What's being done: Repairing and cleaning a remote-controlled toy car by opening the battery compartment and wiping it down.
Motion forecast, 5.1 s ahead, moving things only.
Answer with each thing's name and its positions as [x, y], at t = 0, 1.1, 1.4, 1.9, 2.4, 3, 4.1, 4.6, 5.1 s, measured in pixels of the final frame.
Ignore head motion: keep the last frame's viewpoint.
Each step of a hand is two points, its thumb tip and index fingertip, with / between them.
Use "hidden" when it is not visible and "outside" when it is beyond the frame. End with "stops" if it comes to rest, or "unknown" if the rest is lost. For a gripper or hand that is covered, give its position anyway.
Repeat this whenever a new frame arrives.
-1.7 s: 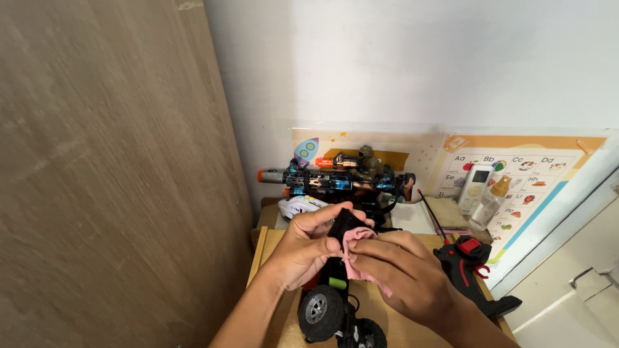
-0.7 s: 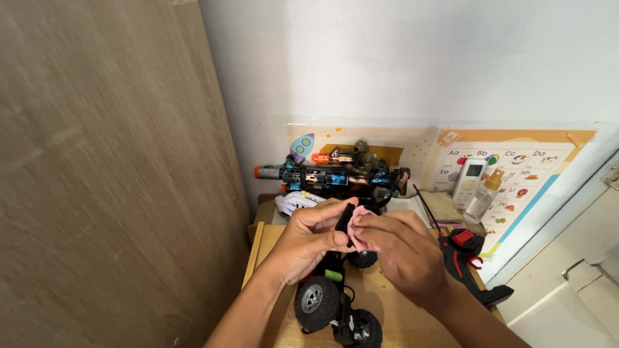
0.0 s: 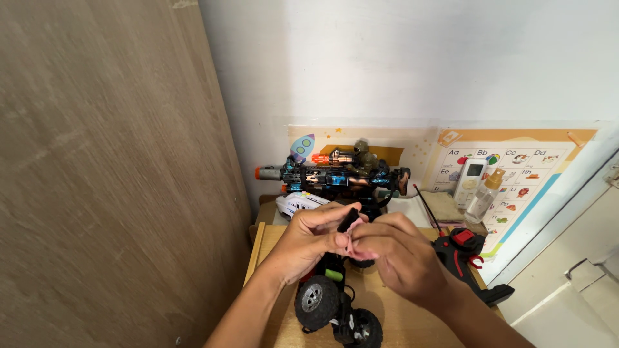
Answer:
pink cleaning cloth: [357, 239] [354, 239] [356, 234] [360, 245] [359, 242] [354, 237] [360, 223] [358, 227] [363, 228]
left hand: [349, 239]/[359, 206] [343, 236]/[353, 203] [345, 239]/[352, 202] [345, 244]/[355, 207] [344, 236]/[351, 200] [341, 232]/[351, 199] [346, 230]/[353, 200] [341, 226]/[350, 196] [346, 234]/[355, 201]
right hand: [370, 248]/[365, 245] [357, 253]/[360, 249] [366, 242]/[362, 238] [365, 250]/[368, 240] [363, 248]/[363, 235] [366, 252]/[360, 240] [374, 235]/[365, 220] [370, 242]/[361, 230] [373, 236]/[371, 222]

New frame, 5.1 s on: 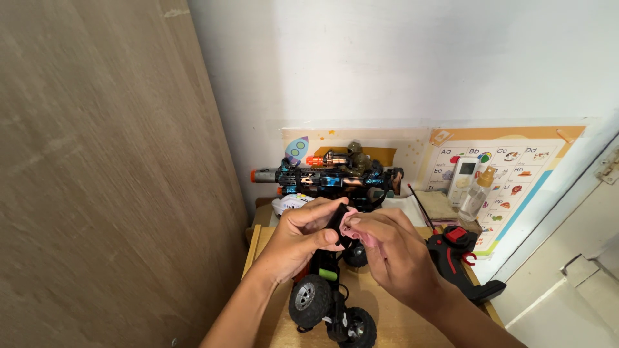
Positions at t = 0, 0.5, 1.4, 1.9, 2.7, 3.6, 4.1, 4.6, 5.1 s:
pink cleaning cloth: [352, 226] [347, 234] [359, 234] [354, 241] [354, 233] [344, 230] [346, 222] [348, 222] [344, 228]
black plastic battery cover: [338, 221] [331, 217] [343, 219] [338, 215] [333, 215] [327, 212] stops
left hand: [336, 233]/[346, 200] [329, 228]/[337, 193] [346, 238]/[353, 206] [335, 231]/[342, 197] [325, 224]/[336, 193] [315, 219]/[329, 188] [326, 222]/[330, 191] [330, 217]/[333, 190] [326, 216]/[334, 191]
right hand: [362, 234]/[359, 220] [357, 240]/[353, 229] [363, 228]/[364, 219] [350, 242]/[355, 226] [358, 239]/[364, 232] [350, 243]/[346, 237] [360, 231]/[351, 223] [361, 236]/[351, 228] [355, 235]/[349, 230]

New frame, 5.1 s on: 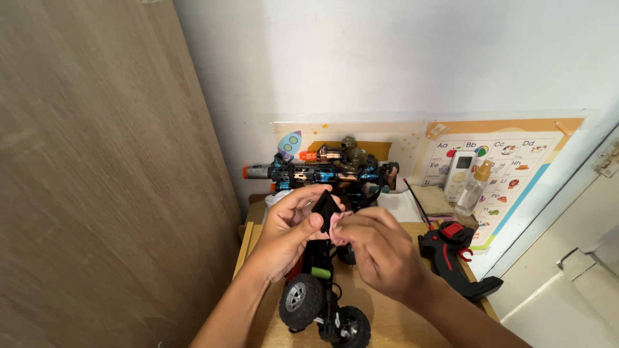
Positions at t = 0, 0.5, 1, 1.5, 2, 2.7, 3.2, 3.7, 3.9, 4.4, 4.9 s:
right hand: [349, 235]/[343, 230] [349, 234]/[344, 229] [355, 229]/[351, 223] [340, 246]/[343, 228] [352, 239]/[344, 232] [348, 245]/[343, 241] [349, 240]/[344, 237] [353, 233]/[348, 231] [353, 233]/[348, 229] [348, 241]/[344, 236] [352, 239]/[343, 232]

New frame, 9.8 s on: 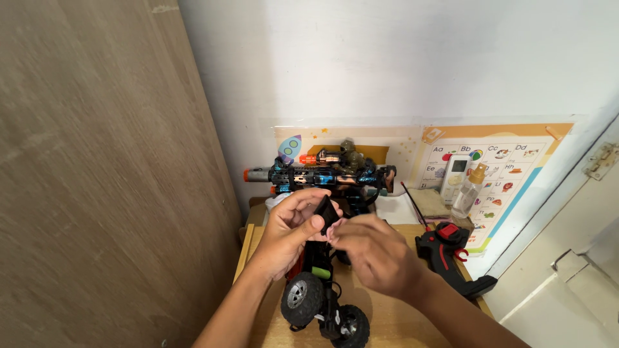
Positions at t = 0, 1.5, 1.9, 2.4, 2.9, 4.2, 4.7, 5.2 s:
pink cleaning cloth: [335, 230] [334, 230] [333, 230] [337, 224] [342, 220] [359, 229] [355, 237] [355, 236]
left hand: [321, 218]/[327, 193] [321, 217]/[327, 193] [321, 217]/[325, 192] [321, 215]/[328, 193] [326, 218]/[329, 193] [340, 233]/[336, 198] stops
right hand: [344, 244]/[341, 240] [344, 242]/[338, 235] [343, 242]/[338, 237] [348, 233]/[342, 229] [350, 226]/[346, 219] [356, 217]/[359, 205] [353, 220]/[354, 212] [352, 217]/[352, 214]

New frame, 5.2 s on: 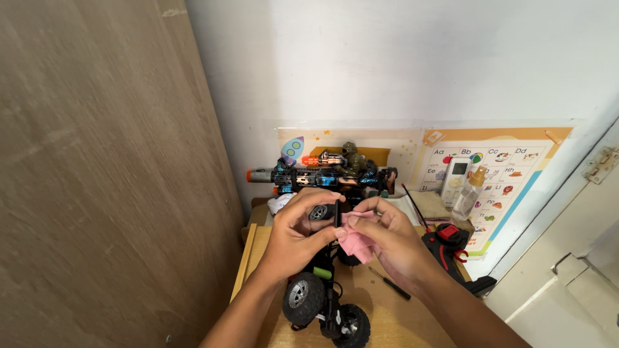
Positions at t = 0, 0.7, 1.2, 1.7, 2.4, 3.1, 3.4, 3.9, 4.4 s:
pink cleaning cloth: [358, 236] [362, 227] [352, 221] [348, 234] [355, 223] [338, 227] [339, 229] [346, 221] [343, 233]
left hand: [343, 230]/[339, 198] [345, 236]/[343, 204] [336, 228]/[336, 195] [326, 224]/[331, 194] [330, 224]/[339, 197] [324, 217]/[337, 195] [324, 216]/[333, 193] [332, 222]/[340, 199] [328, 220]/[340, 199]
right hand: [356, 217]/[356, 214] [362, 212]/[362, 209] [355, 226]/[354, 219] [341, 235]/[347, 228] [354, 225]/[354, 215] [347, 238]/[349, 235] [347, 236]/[346, 229] [354, 226]/[354, 217] [348, 237]/[350, 228]

